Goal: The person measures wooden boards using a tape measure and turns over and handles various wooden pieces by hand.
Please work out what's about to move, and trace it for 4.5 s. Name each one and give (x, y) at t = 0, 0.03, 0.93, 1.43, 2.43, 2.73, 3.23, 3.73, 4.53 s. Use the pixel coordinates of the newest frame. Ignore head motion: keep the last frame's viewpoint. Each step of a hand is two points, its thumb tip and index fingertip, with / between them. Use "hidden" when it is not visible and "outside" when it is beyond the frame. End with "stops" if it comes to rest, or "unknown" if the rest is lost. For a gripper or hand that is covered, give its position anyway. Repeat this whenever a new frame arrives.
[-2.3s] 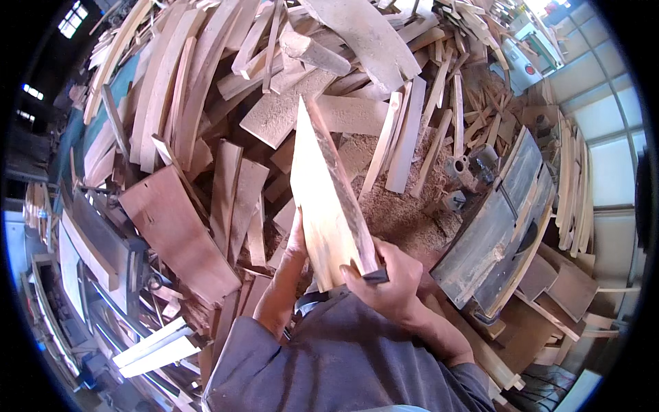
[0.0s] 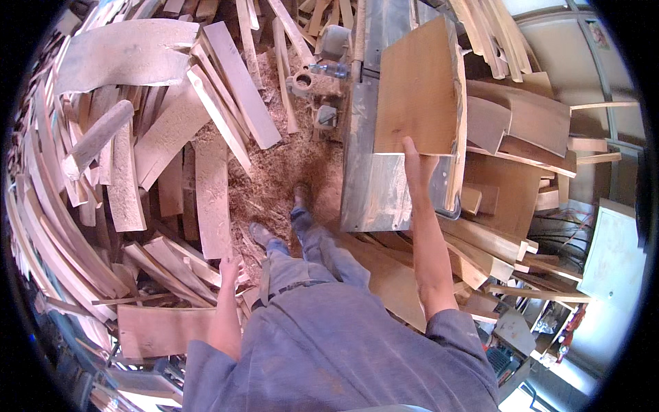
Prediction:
wide square wooden board: (417, 95) (417, 93) (422, 34) (416, 136) (417, 28) (416, 16) (305, 154) (230, 223) (364, 203)
left hand: (240, 257)/(235, 255) (242, 256)/(237, 254) (254, 266)/(249, 269) (242, 256)/(238, 251) (252, 264)/(247, 263) (261, 266)/(256, 264) (269, 221)/(274, 176) (236, 277)/(214, 247) (331, 221)/(339, 201)
right hand: (410, 139)/(418, 130) (411, 136)/(418, 126) (419, 59)/(423, 55) (405, 193)/(420, 180) (414, 55)/(420, 50) (416, 40)/(418, 37) (381, 194)/(360, 165) (322, 261)/(301, 258) (340, 308)/(335, 299)

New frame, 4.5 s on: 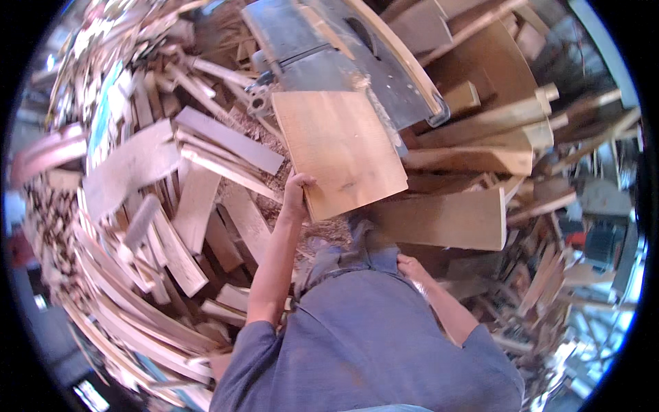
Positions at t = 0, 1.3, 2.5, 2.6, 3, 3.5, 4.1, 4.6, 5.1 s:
yellow tape measure: hidden (406, 262) (364, 221) (367, 221) (416, 172) (435, 141) (439, 145) (471, 198) (509, 212)
left hand: (312, 178)/(315, 161) (354, 226)/(352, 216) (352, 214)/(352, 214) (356, 222)/(360, 221) (300, 177)/(300, 174) (299, 162)/(295, 162) (301, 158)/(294, 158) (301, 171)/(303, 173) (297, 171)/(300, 175)
right hand: (394, 265)/(386, 259) (427, 262)/(424, 260) (352, 230)/(352, 214) (358, 230)/(359, 210) (419, 185)/(407, 165) (437, 156)/(425, 139) (442, 159)/(432, 143) (469, 196)/(467, 183) (514, 205)/(509, 204)

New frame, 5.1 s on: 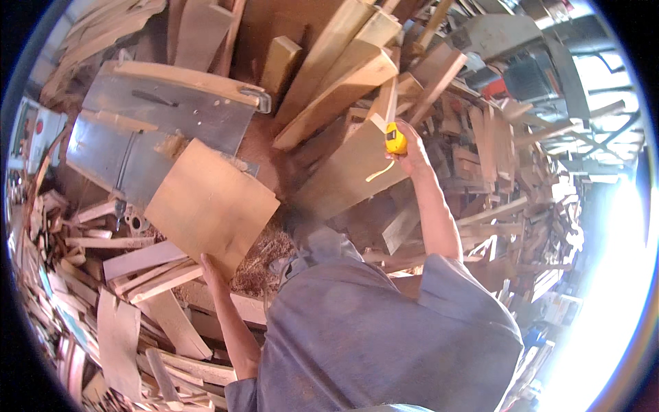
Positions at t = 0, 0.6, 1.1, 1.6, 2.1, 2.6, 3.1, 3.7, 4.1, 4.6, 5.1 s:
wide square wooden board: (211, 206) (211, 206) (211, 206) (211, 206) (211, 206) (207, 208) (190, 223) (156, 184) (150, 205) (135, 189) (122, 188)
yellow tape measure: (395, 140) (454, 215) (432, 147) (451, 123) (454, 129) (454, 129) (454, 129) hidden hidden hidden hidden
left hand: (201, 253)/(209, 248) (205, 277)/(202, 272) (256, 337)/(251, 332) (265, 332)/(255, 333) (279, 305)/(269, 306) (281, 338)/(281, 338) (274, 318)/(276, 317) (272, 307)/(273, 307) (300, 321)/(298, 321) (269, 303)/(271, 303) (279, 306)/(277, 305)
right hand: (399, 122)/(394, 121) (464, 198)/(450, 201) (427, 137)/(428, 140) (444, 131)/(452, 126) (359, 234)/(358, 234) (250, 206)/(248, 207) (253, 209)/(246, 205) (217, 191)/(210, 167) (206, 203)/(195, 188) (188, 190)/(180, 173) (170, 187)/(160, 169)

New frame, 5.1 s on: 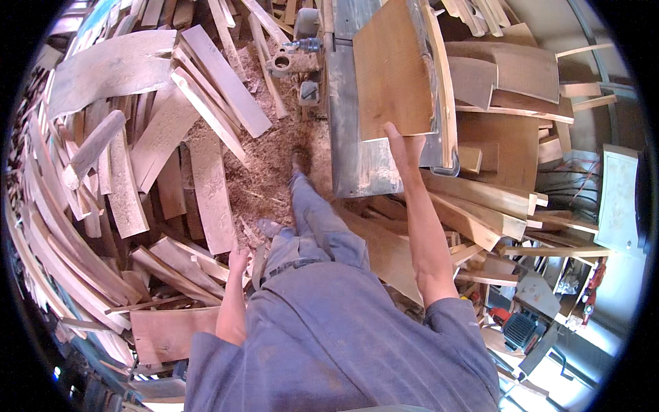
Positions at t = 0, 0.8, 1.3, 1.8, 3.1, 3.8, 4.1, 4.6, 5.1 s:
wide square wooden board: (392, 74) (387, 36) (382, 6) outside (390, 125) (378, 101) (379, 86) (381, 72) (384, 56)
left hand: (248, 248)/(245, 244) (255, 244)/(253, 245) (257, 245)/(255, 247) (255, 238)/(254, 241) (253, 264)/(249, 261) (252, 251)/(249, 250) (253, 250)/(250, 250) (250, 248)/(247, 245) (243, 246)/(236, 242)
right hand: (390, 125)/(401, 108) (390, 69)/(396, 59) (385, 26)/(391, 19) (395, 4)/(397, 4) (388, 169)/(397, 154) (381, 149)/(388, 135) (381, 134)/(387, 121) (379, 118)/(386, 105) (368, 101)/(373, 98)

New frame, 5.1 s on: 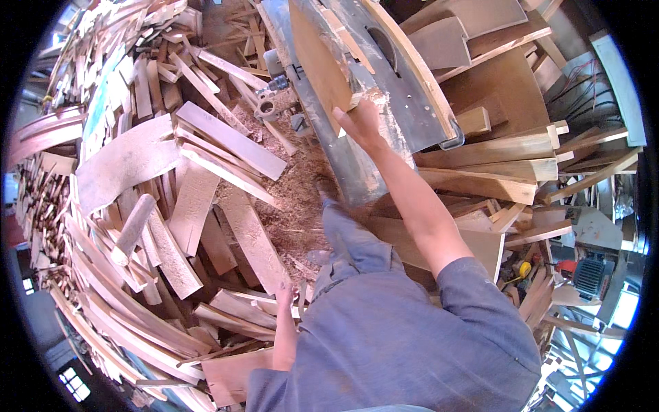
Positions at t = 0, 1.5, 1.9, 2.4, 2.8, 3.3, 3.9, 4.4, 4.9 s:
wide square wooden board: (322, 67) (311, 29) (303, 21) (297, 72) (278, 198) (289, 212) (287, 209) (244, 202) (237, 250)
left hand: (291, 279)/(285, 277) (292, 269)/(292, 270) (293, 268)/(293, 269) (278, 235)/(277, 232) (231, 268)/(233, 237) (266, 269)/(260, 249) (245, 292)/(243, 264) (205, 283)/(218, 252) (241, 262)/(247, 254)
right hand: (337, 111)/(343, 106) (304, 39)/(310, 35) (299, 30)/(305, 27) (327, 60)/(316, 57) (323, 222)/(306, 211) (347, 238)/(331, 239) (324, 261)/(319, 239) (290, 287)/(282, 258) (275, 319)/(249, 307)

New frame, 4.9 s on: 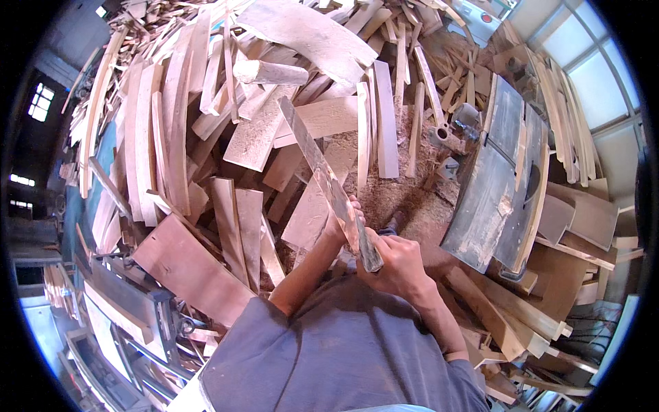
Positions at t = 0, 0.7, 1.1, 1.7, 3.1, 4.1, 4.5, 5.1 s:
wide square wooden board: (329, 183) (361, 165) (366, 185) (394, 196) (457, 233) stops
yellow tape measure: hidden hidden hidden (476, 397) (456, 397) (458, 399) (430, 404) (475, 316)
left hand: (334, 194)/(351, 195) (301, 167)/(313, 168) (291, 166)/(308, 164) (347, 174)/(354, 181) (370, 233)/(359, 235) (369, 280)/(361, 279) (391, 308)/(383, 303) (412, 307)/(403, 312)
right hand: (368, 258)/(367, 229) (447, 220)/(435, 202) (438, 222)/(422, 217) (459, 256)/(451, 249) (447, 399)/(448, 406) (447, 398)/(450, 406) (409, 409)/(413, 405) (419, 323)/(421, 303)

